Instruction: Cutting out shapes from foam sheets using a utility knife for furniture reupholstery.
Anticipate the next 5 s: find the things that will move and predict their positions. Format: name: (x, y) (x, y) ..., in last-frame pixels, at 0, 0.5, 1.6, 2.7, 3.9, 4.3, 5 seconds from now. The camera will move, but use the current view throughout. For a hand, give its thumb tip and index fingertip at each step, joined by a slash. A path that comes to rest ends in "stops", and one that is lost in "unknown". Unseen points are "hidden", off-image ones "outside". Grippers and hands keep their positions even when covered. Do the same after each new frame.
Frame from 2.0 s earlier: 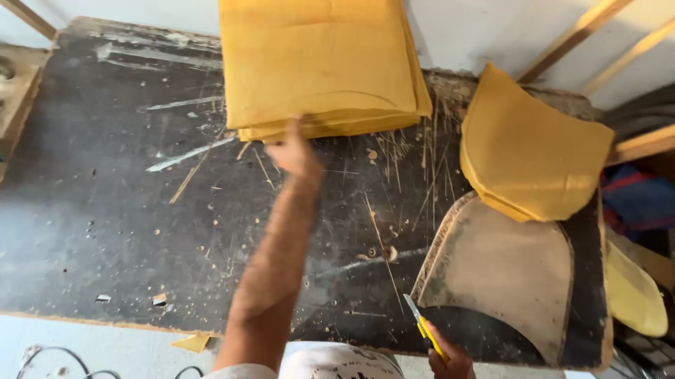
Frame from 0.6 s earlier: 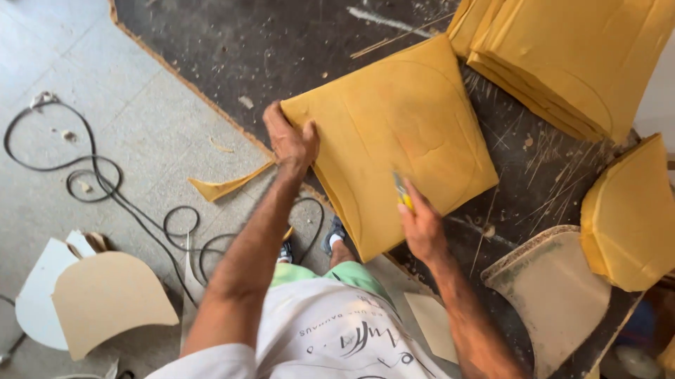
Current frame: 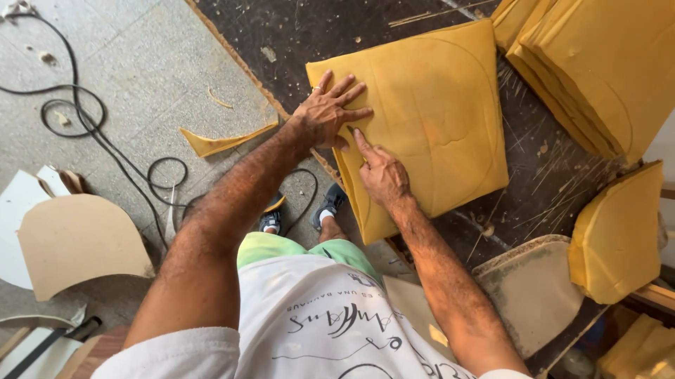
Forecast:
yellow utility knife: (402, 220) (403, 261) (366, 209) (393, 250) (434, 132) (428, 149) (440, 151)
folded yellow foam sheet: (420, 124) (415, 125) (423, 140) (387, 119) (362, 67) (351, 69) (353, 75)
left hand: (345, 150)/(374, 111) (345, 149)/(372, 110) (347, 147)/(373, 107) (306, 132)/(286, 110) (418, 119)/(456, 80) (414, 118)/(457, 78) (412, 118)/(457, 75)
right hand: (369, 164)/(354, 129) (364, 162)/(353, 133) (370, 215)/(371, 191) (399, 241)/(417, 226) (438, 117)/(445, 89) (423, 134)/(430, 114) (438, 185)/(435, 161)

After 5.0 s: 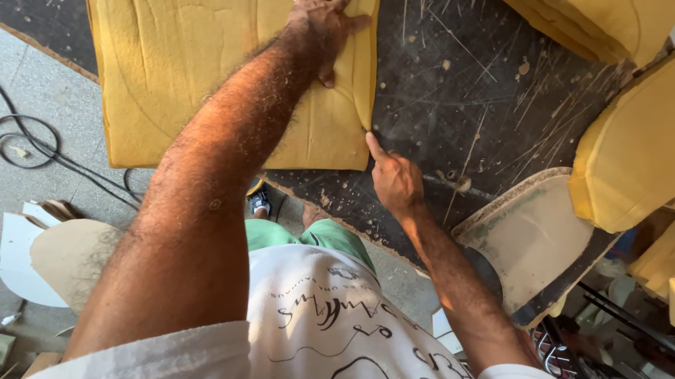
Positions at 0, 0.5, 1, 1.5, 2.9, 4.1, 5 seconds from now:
yellow utility knife: (370, 122) (377, 124) (403, 175) (425, 218) (320, 202) (160, 151) (179, 176)
folded yellow foam sheet: (232, 58) (234, 58) (232, 64) (231, 59) (293, 128) (253, 114) (239, 123)
left hand: (325, 91)/(370, 15) (325, 92)/(370, 15) (327, 89)/(368, 16) (345, 88)/(368, 26) (132, 132)/(126, 132) (162, 132)/(168, 132) (150, 143)/(160, 144)
right hand: (381, 161)/(369, 134) (375, 124)/(371, 83) (359, 125)/(353, 90) (416, 214)/(416, 184) (308, 212)/(332, 170) (183, 156)/(158, 148) (189, 192)/(185, 171)

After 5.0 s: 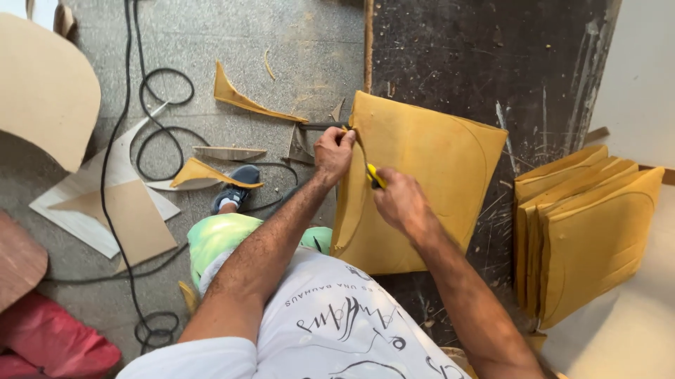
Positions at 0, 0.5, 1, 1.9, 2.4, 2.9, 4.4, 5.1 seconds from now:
yellow utility knife: (373, 175) (372, 180) (366, 193) (366, 229) (367, 232) (361, 222) (346, 254) (336, 242)
crescent-shaped yellow foam offcut: hidden hidden hidden (334, 195) (329, 192) (320, 191) (298, 174) (301, 188)
left hand: (353, 132)/(349, 136) (376, 131)/(362, 128) (376, 139)/(356, 136) (380, 142)/(351, 134) (352, 194)/(358, 182) (354, 192)/(379, 197) (342, 218)/(391, 199) (335, 207)/(385, 207)
right hand: (377, 191)/(373, 174) (378, 195)/(374, 178) (370, 208)/(366, 193) (371, 246)/(367, 228) (368, 250)/(370, 229) (360, 244)/(362, 223) (337, 271)/(352, 250) (319, 261)/(335, 245)

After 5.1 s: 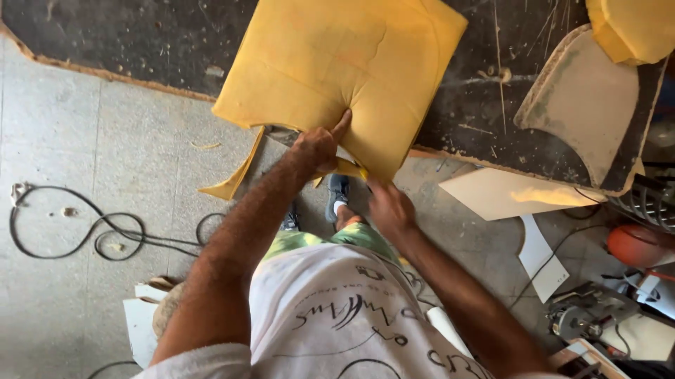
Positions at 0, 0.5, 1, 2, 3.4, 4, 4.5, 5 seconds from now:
yellow utility knife: (365, 176) (406, 245) (436, 207) (450, 148) (278, 110) (270, 131) (266, 135) (258, 144)
folded yellow foam sheet: (343, 68) (341, 68) (351, 56) hidden (311, 54) (288, 63) (277, 65) (273, 64)
crescent-shaped yellow foam offcut: (322, 165) (294, 162) (258, 164) stops
left hand: (333, 164)/(350, 112) (339, 161)/(351, 109) (288, 68)/(227, 57) unknown
right hand: (376, 199)/(368, 178) (414, 253)/(406, 240) (438, 220)/(434, 225) (443, 140)/(441, 149) (300, 118)/(267, 96) (291, 132)/(270, 126) (277, 140)/(263, 136) (266, 150)/(256, 141)

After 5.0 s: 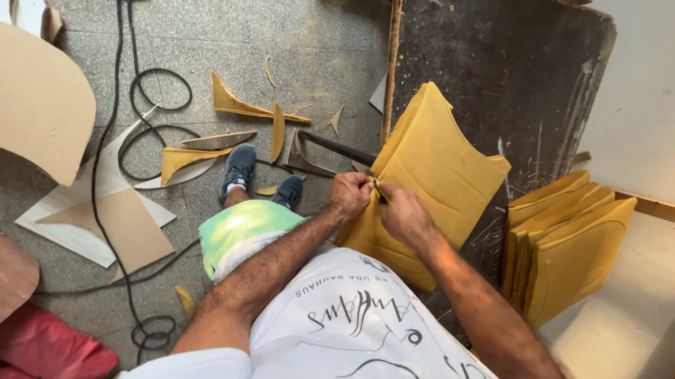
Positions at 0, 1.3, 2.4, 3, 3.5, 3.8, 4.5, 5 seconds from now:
yellow utility knife: (379, 192) (378, 196) (374, 199) (377, 209) (383, 221) (383, 231) (398, 159) (393, 161)
folded yellow foam sheet: (435, 184) (433, 180) (435, 175) (438, 179) (436, 176) (436, 176) (454, 152) (451, 150)
left hand: (371, 179)/(374, 181) (369, 183)/(367, 185) (363, 186)/(365, 189) (363, 192)/(361, 196) (362, 192)/(360, 195) (357, 189)/(354, 191) (388, 127)/(373, 136) (390, 128)/(378, 140)
right hand: (381, 204)/(376, 186) (379, 205)/(377, 186) (373, 215)/(371, 197) (378, 217)/(375, 198) (384, 233)/(379, 212) (381, 240)/(374, 218) (397, 177)/(396, 153) (394, 174)/(392, 152)

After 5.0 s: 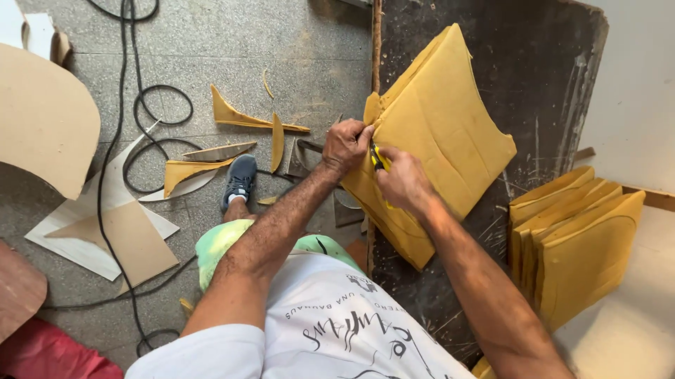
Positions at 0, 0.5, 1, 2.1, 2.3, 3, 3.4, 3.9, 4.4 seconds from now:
yellow utility knife: (378, 158) (371, 171) (378, 205) (392, 182) (385, 178) (357, 155) (374, 190) (359, 151) (363, 166)
folded yellow foam sheet: (438, 145) (432, 144) (434, 145) (425, 138) (430, 136) (428, 134) stops
left hand: (375, 126)/(365, 139) (364, 120)/(354, 134) (351, 120)/(343, 135) (363, 75)/(347, 72) (370, 117)/(324, 109) (343, 112)/(335, 120) (338, 115)/(333, 125) (346, 110)/(338, 117) (343, 108)/(335, 120)
right hand: (379, 170)/(376, 149) (371, 182)/(368, 164) (379, 221)/(377, 193) (392, 205)/(399, 176) (383, 194)/(391, 163) (356, 182)/(360, 152) (372, 210)/(375, 179) (359, 168)/(356, 143) (372, 178)/(367, 159)

